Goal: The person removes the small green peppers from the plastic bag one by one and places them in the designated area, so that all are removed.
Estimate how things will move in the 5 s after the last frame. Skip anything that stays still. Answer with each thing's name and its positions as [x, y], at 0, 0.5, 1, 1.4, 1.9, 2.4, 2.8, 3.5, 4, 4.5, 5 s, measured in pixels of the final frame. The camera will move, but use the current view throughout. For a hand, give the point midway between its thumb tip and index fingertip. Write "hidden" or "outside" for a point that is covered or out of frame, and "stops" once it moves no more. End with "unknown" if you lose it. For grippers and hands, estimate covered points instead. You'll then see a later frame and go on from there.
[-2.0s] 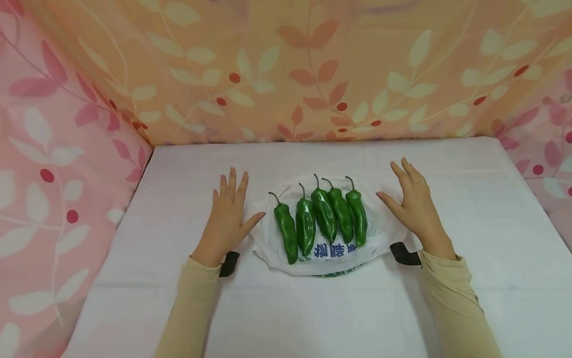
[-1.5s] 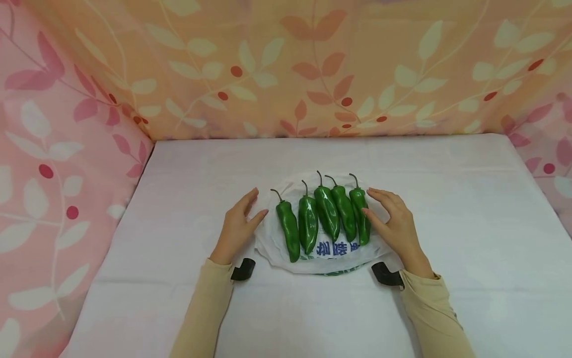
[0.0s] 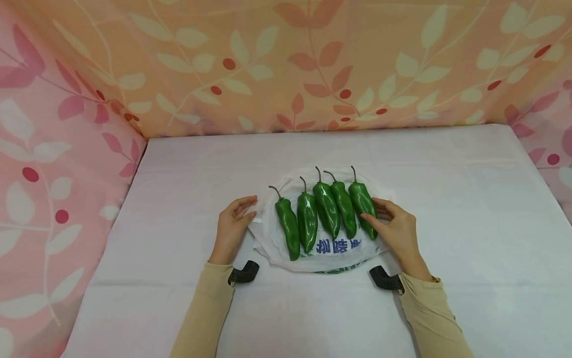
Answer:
green pepper: [363, 207] [365, 203] [375, 195] [385, 187] [398, 175] [401, 171] [397, 173] stops
right hand: [368, 208] [372, 204] [382, 196] [393, 187] [406, 175] [408, 169] [403, 171] [407, 174] [409, 174] [394, 184] [358, 202]

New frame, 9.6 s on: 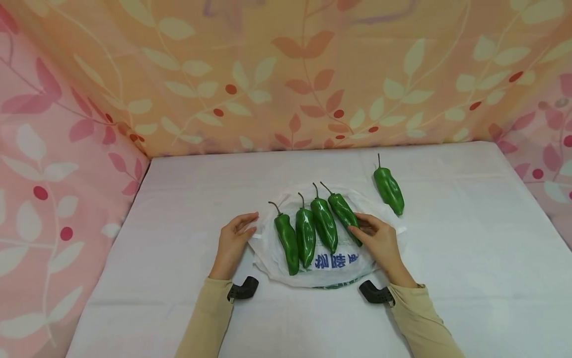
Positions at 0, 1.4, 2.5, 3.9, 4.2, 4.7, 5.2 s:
green pepper: [346, 218] [348, 216] [351, 211] [399, 187] [411, 185] stops
right hand: [351, 222] [355, 219] [358, 216] [407, 191] [418, 189] stops

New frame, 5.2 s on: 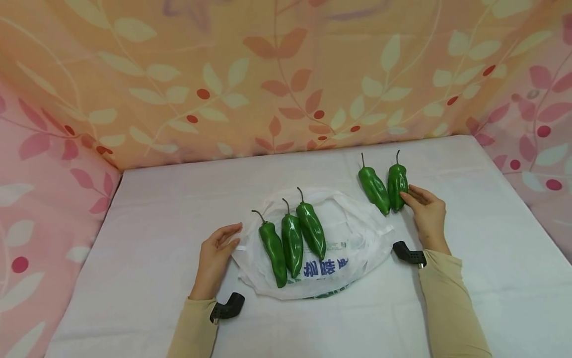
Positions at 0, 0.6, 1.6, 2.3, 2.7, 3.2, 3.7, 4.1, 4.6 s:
right hand: [406, 189] [406, 188] [388, 204] [324, 234] [320, 239] stops

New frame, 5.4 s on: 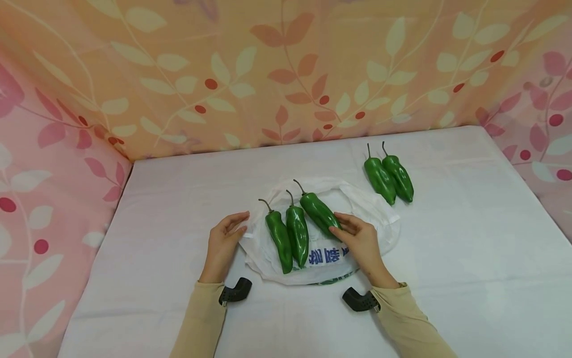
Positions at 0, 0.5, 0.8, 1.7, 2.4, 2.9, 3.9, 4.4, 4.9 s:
green pepper: [321, 215] [322, 213] [323, 213] [329, 206] [347, 191] [358, 180] [376, 175] [390, 174] [406, 171]
right hand: [331, 222] [332, 221] [333, 220] [340, 214] [359, 199] [369, 187] [387, 184] [401, 182] [417, 180]

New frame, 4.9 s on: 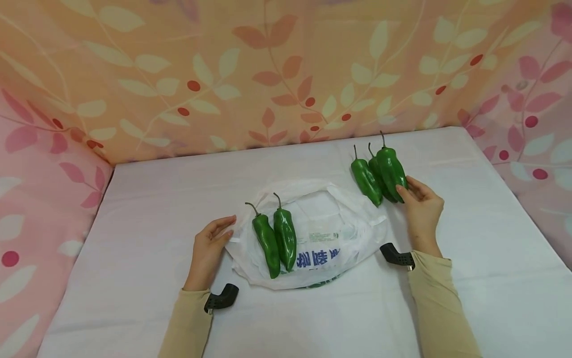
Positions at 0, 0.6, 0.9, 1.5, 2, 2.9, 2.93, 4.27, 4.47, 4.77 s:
green pepper: [391, 173] [404, 171] [406, 173] [402, 179] stops
right hand: [402, 181] [413, 179] [415, 179] [413, 183] [412, 189] [414, 193] [413, 194] [334, 210] [320, 215] [301, 224]

